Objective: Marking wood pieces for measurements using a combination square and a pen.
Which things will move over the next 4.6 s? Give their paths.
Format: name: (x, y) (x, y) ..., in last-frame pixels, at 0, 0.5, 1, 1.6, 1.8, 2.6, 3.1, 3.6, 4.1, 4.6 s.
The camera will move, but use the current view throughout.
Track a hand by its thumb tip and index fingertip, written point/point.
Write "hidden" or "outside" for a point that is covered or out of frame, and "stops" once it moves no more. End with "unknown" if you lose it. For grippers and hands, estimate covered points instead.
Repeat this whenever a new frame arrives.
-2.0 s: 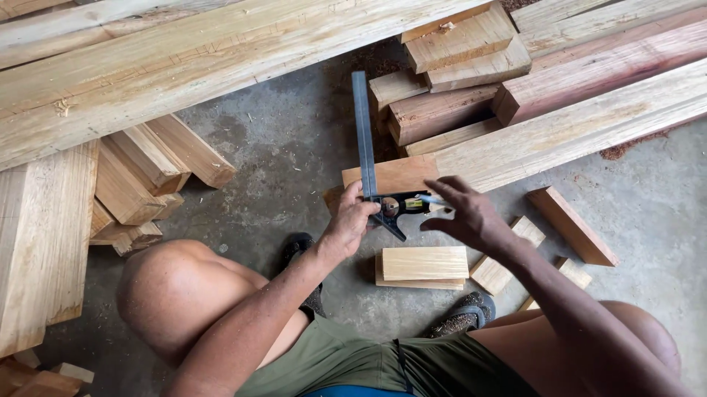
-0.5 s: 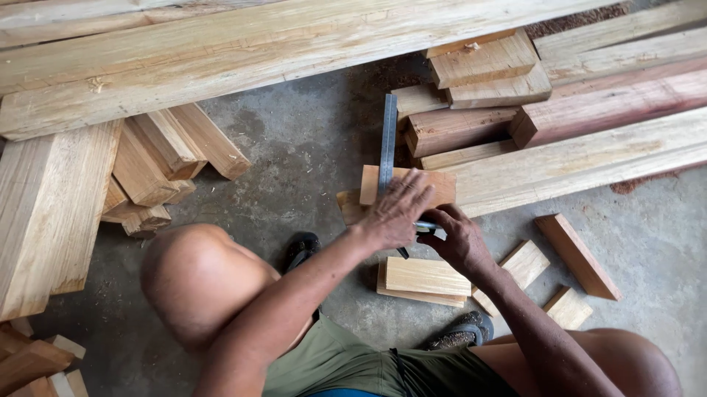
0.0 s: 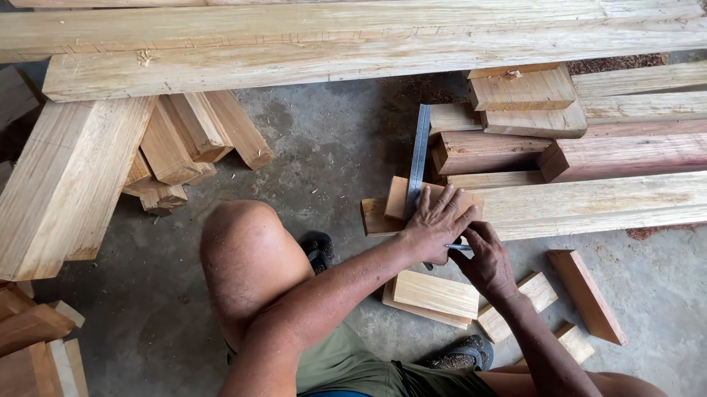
blue pen: (458, 247) (467, 246) (465, 248) (465, 246) (466, 246) (470, 247) (470, 248) (470, 245) (471, 243) (462, 187)
left hand: (439, 254)/(474, 207) (446, 239)/(461, 200) (448, 242)/(461, 197) (450, 243)/(463, 197) (449, 245)/(462, 197) (447, 249)/(464, 198) (446, 245)/(465, 198) (444, 243)/(464, 198) (443, 239)/(463, 197) (442, 245)/(464, 206)
right hand: (455, 253)/(460, 228) (455, 252)/(458, 222) (455, 253)/(456, 225) (453, 252)/(456, 226) (452, 253)/(455, 224) (452, 252)/(458, 225) (453, 254)/(458, 226) (454, 251)/(457, 226) (455, 251)/(460, 224) (455, 209)/(472, 168)

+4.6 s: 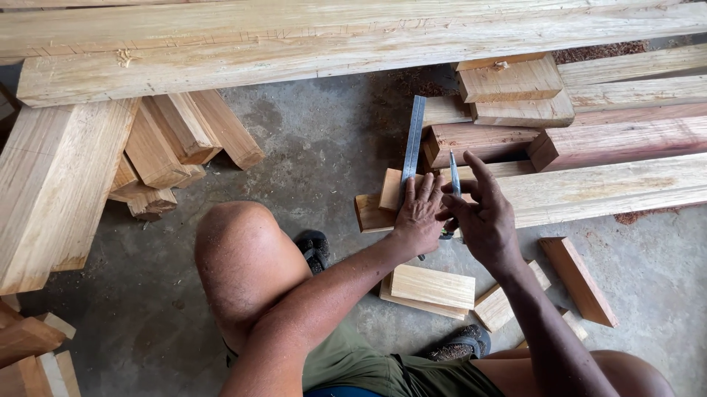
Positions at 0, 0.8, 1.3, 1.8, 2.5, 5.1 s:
blue pen: (454, 176) (408, 181) (397, 194) (391, 203) (405, 140) outside
reddish-brown wood block: (425, 194) (427, 193) (425, 195) (425, 193) (425, 193) outside
left hand: (433, 236)/(454, 196) (441, 216)/(441, 188) (445, 216)/(439, 186) (453, 217)/(453, 183) (438, 220)/(452, 187) unknown
right hand: (448, 199)/(464, 157) (403, 197)/(407, 190) (398, 202)/(398, 190) (393, 212)/(399, 208) (396, 160)/(404, 153) outside

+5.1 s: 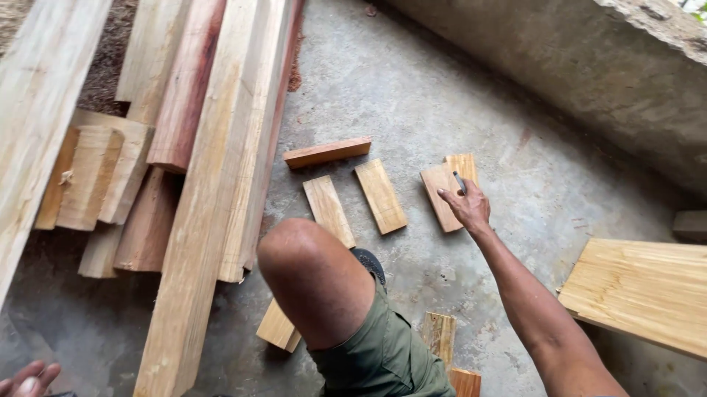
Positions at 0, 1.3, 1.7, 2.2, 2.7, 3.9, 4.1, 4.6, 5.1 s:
combination square with steel blade and black head: hidden outside (115, 326) (252, 201) (280, 189) (239, 217) (234, 226) (208, 293) (151, 328)
blue pen: (460, 182) (269, 230) (215, 312) (304, 223) (321, 216) (316, 247) (309, 253) (276, 290) (227, 313)
reddish-brown wood block: (444, 198) hidden hidden hidden hidden hidden hidden (392, 194) (392, 194)
pale cream wood block: (278, 324) (278, 324) (278, 324) (278, 324) (287, 299) (65, 333) (117, 339) (136, 340) (129, 334)
right hand: (434, 198)/(457, 190) (243, 251)/(239, 252) (190, 325)/(167, 326) (279, 230)/(268, 219) (300, 217)/(289, 208) (290, 249)/(274, 235) (281, 256)/(266, 241) (247, 304)/(239, 296) (200, 327)/(193, 325)

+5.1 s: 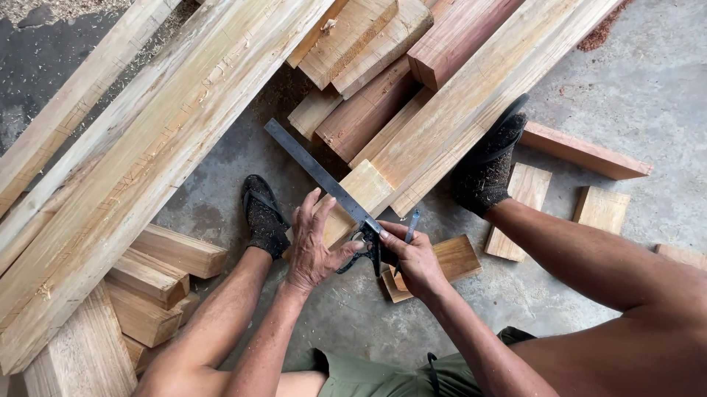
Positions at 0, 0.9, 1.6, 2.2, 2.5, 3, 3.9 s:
blue pen: (408, 237) (406, 234) (405, 234) (389, 190) (375, 183) (378, 194) (395, 223)
left hand: (360, 239)/(328, 197) (355, 234)/(361, 214) stops
right hand: (383, 233)/(374, 224) (383, 233)/(371, 221) (383, 231)/(371, 220) (369, 192)/(370, 185) (359, 190)/(357, 179) (364, 201)/(358, 191) (379, 226)/(371, 221)

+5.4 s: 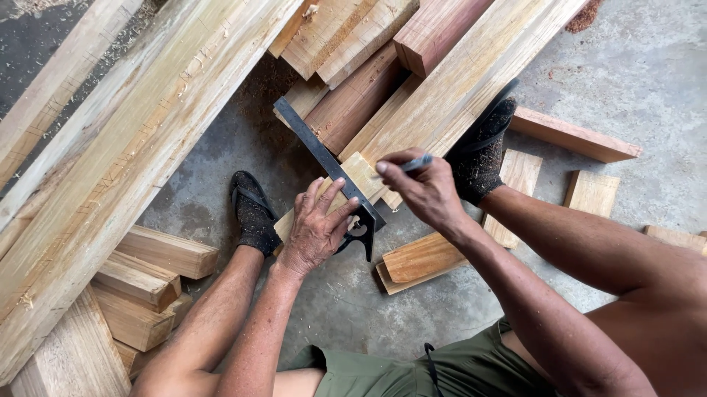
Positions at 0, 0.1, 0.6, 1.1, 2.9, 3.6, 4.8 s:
combination square with steel blade and black head: (349, 190) (346, 184) (346, 183) (346, 182) (332, 180) (323, 188) (315, 182)
blue pen: (405, 167) (375, 171) (379, 186) (393, 219) hidden (389, 212) (387, 209)
pale cream wood block: (331, 200) (332, 203) (327, 200) (327, 201) hidden (312, 199) (349, 182)
left hand: (351, 219)/(358, 200) (352, 220)/(359, 200) (350, 220)/(360, 200) (351, 222)/(355, 203) (316, 239)/(321, 232) (336, 223)/(295, 191) (374, 212)/(360, 160)
right hand: (387, 166)/(383, 162) (360, 173)/(356, 162) (370, 194)/(362, 183) (372, 217)/(367, 213) (354, 225)/(325, 203) (389, 216)/(368, 194) (389, 215)/(366, 193)

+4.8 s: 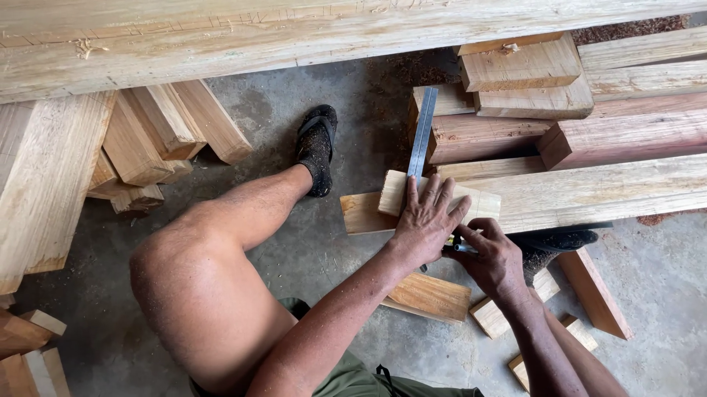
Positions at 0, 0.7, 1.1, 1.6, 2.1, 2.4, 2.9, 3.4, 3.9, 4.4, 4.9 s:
combination square with steel blade and black head: (414, 179) (405, 181) (404, 179) (405, 181) (405, 181) (405, 170) (403, 168) (403, 178) (406, 181) (402, 180) (401, 178)
blue pen: (461, 249) (462, 250) (460, 247) (460, 248) (442, 172) (388, 169) (384, 172) (412, 135) (457, 239) (452, 241) (450, 239)
left hand: (436, 240)/(469, 195) (446, 238)/(461, 194) (451, 248)/(462, 195) (444, 244)/(462, 196) (435, 238)/(462, 198) (438, 227)/(445, 208) (443, 213)/(436, 192) (444, 227)/(463, 195) (436, 232)/(462, 196) stops
right hand: (455, 255)/(456, 223) (443, 254)/(449, 226) (441, 253)/(450, 226) (442, 254)/(449, 225) (434, 172)/(426, 173) (378, 187)/(389, 174) (377, 187)/(390, 174) (402, 139)/(411, 137) (447, 254)/(453, 223) (442, 250)/(448, 225) (439, 249)/(445, 223)

